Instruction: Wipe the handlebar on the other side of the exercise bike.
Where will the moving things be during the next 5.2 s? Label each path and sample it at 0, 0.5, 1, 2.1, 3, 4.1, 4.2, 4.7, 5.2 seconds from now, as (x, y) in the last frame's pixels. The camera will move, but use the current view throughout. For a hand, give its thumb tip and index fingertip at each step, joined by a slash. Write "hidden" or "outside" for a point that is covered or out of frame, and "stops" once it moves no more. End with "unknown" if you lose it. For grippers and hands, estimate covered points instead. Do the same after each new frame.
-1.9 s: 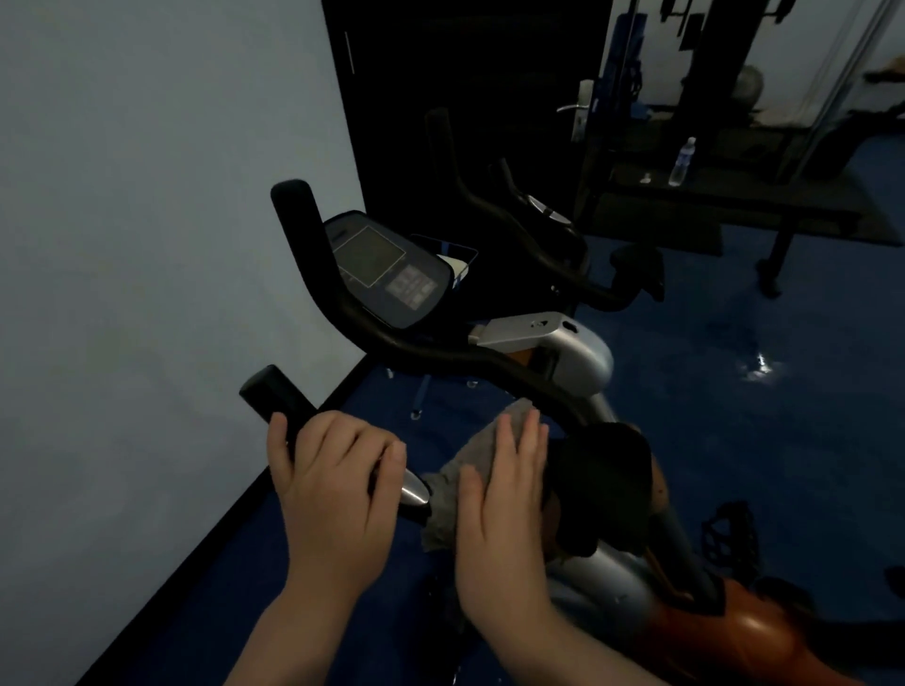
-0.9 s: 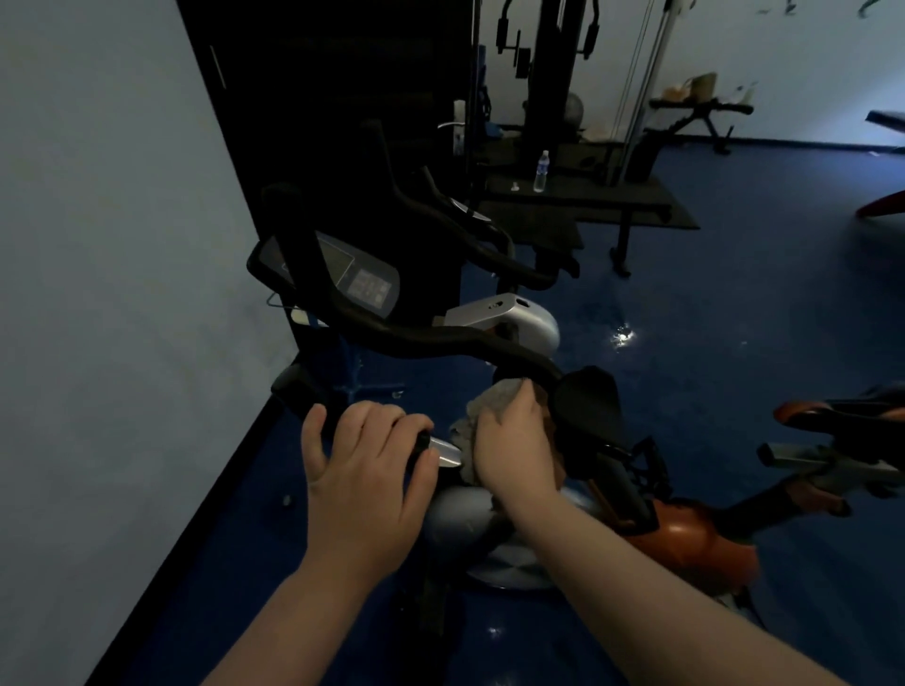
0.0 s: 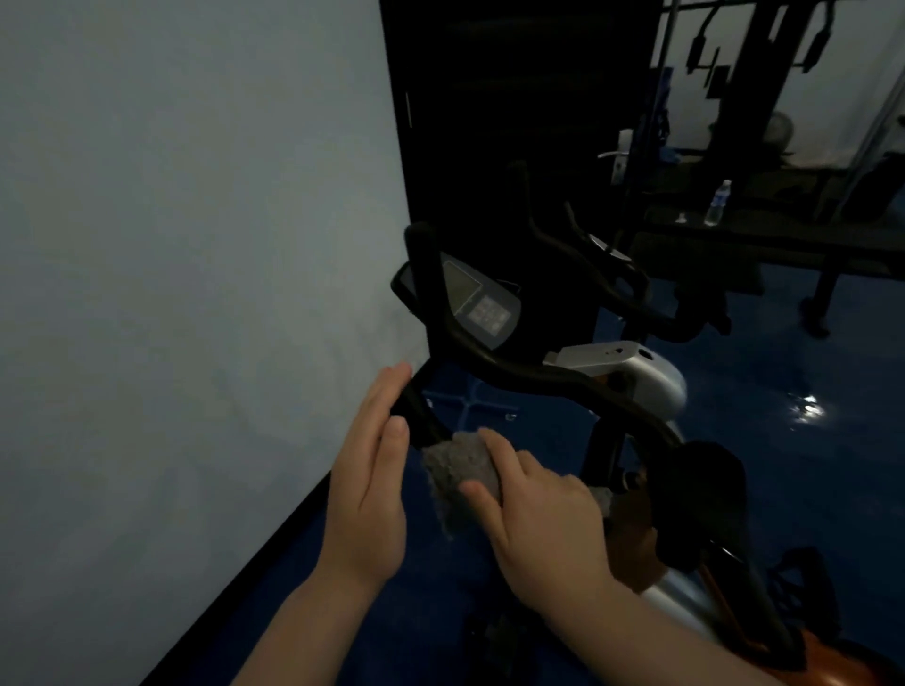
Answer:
gray cleaning rag: (461, 477) (424, 427) (534, 508) (596, 445) (454, 450) (377, 372) (382, 396) (438, 440) (497, 486)
left hand: (398, 416)/(408, 363) (390, 426)/(397, 371) (476, 455)/(495, 419) (491, 452)/(502, 456) (404, 433)/(403, 378) (371, 428)/(369, 367) (363, 435)/(358, 373) (398, 422)/(397, 366) (456, 421)/(471, 383)
right hand: (469, 491)/(471, 425) (441, 405)/(440, 388) (552, 469)/(543, 483) (591, 455)/(625, 452) (470, 443)/(473, 454) (382, 367)/(376, 375) (378, 408)/(369, 377) (443, 451)/(454, 421) (500, 501)/(514, 449)

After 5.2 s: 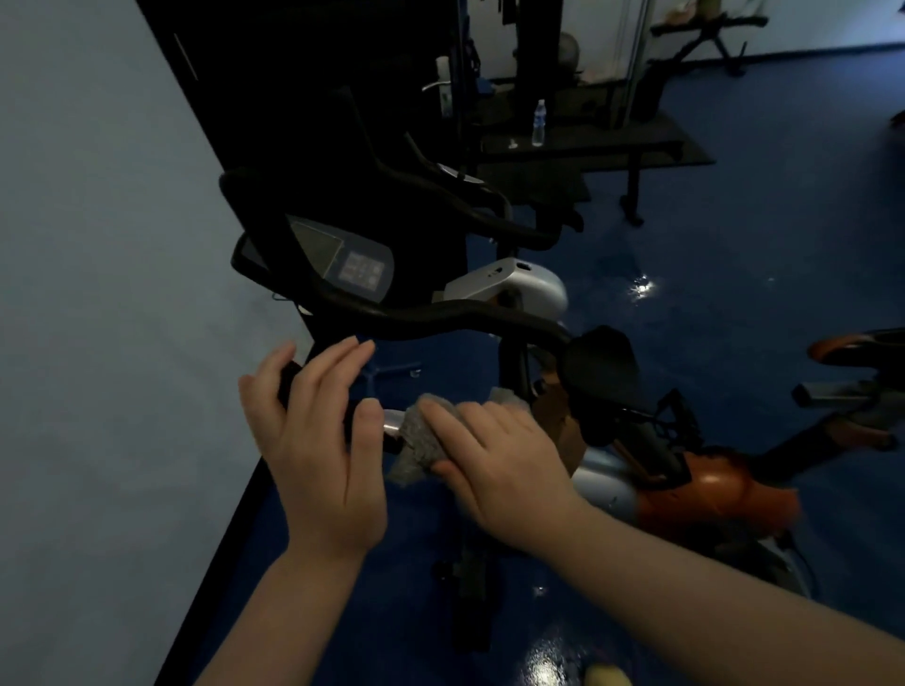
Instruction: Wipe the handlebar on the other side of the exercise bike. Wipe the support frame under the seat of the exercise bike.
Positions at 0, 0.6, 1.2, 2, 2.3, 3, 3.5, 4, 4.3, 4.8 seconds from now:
gray cleaning rag: (424, 438) (535, 453) outside outside outside outside outside outside outside (823, 232)
left hand: (357, 387)/(362, 341) (474, 511)/(448, 426) (776, 630)/(778, 593) outside outside outside outside outside (884, 255)/(878, 256) (807, 259)/(801, 259)
right hand: (433, 452)/(430, 395) (541, 474)/(531, 429) outside/(869, 652) outside outside outside outside outside outside (806, 228)/(800, 235)

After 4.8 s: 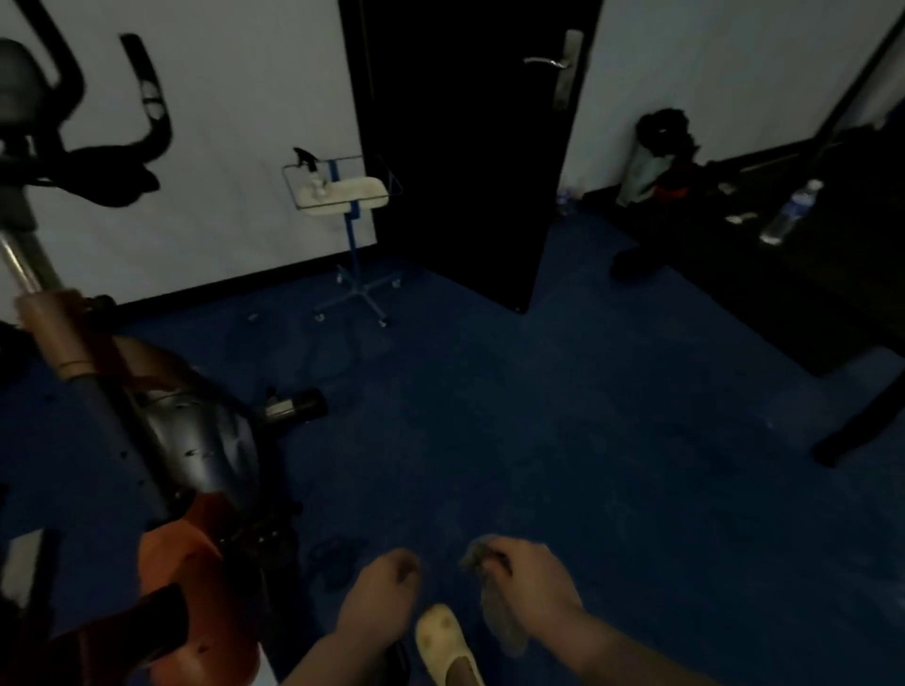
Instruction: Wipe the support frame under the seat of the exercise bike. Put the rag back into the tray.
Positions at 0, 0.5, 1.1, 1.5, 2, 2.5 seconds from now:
gray cleaning rag: (495, 597) (448, 406) (436, 264) (394, 226) (383, 187) (369, 169)
left hand: (410, 574)/(426, 572) (386, 412)/(396, 407) (377, 273)/(383, 274) (340, 235)/(346, 231) (333, 190)/(338, 190) (327, 165)/(331, 167)
right hand: (484, 558)/(466, 552) (440, 382)/(431, 378) (426, 247)/(418, 250) (386, 213)/(381, 217) (379, 173)/(378, 179) (363, 159)/(363, 166)

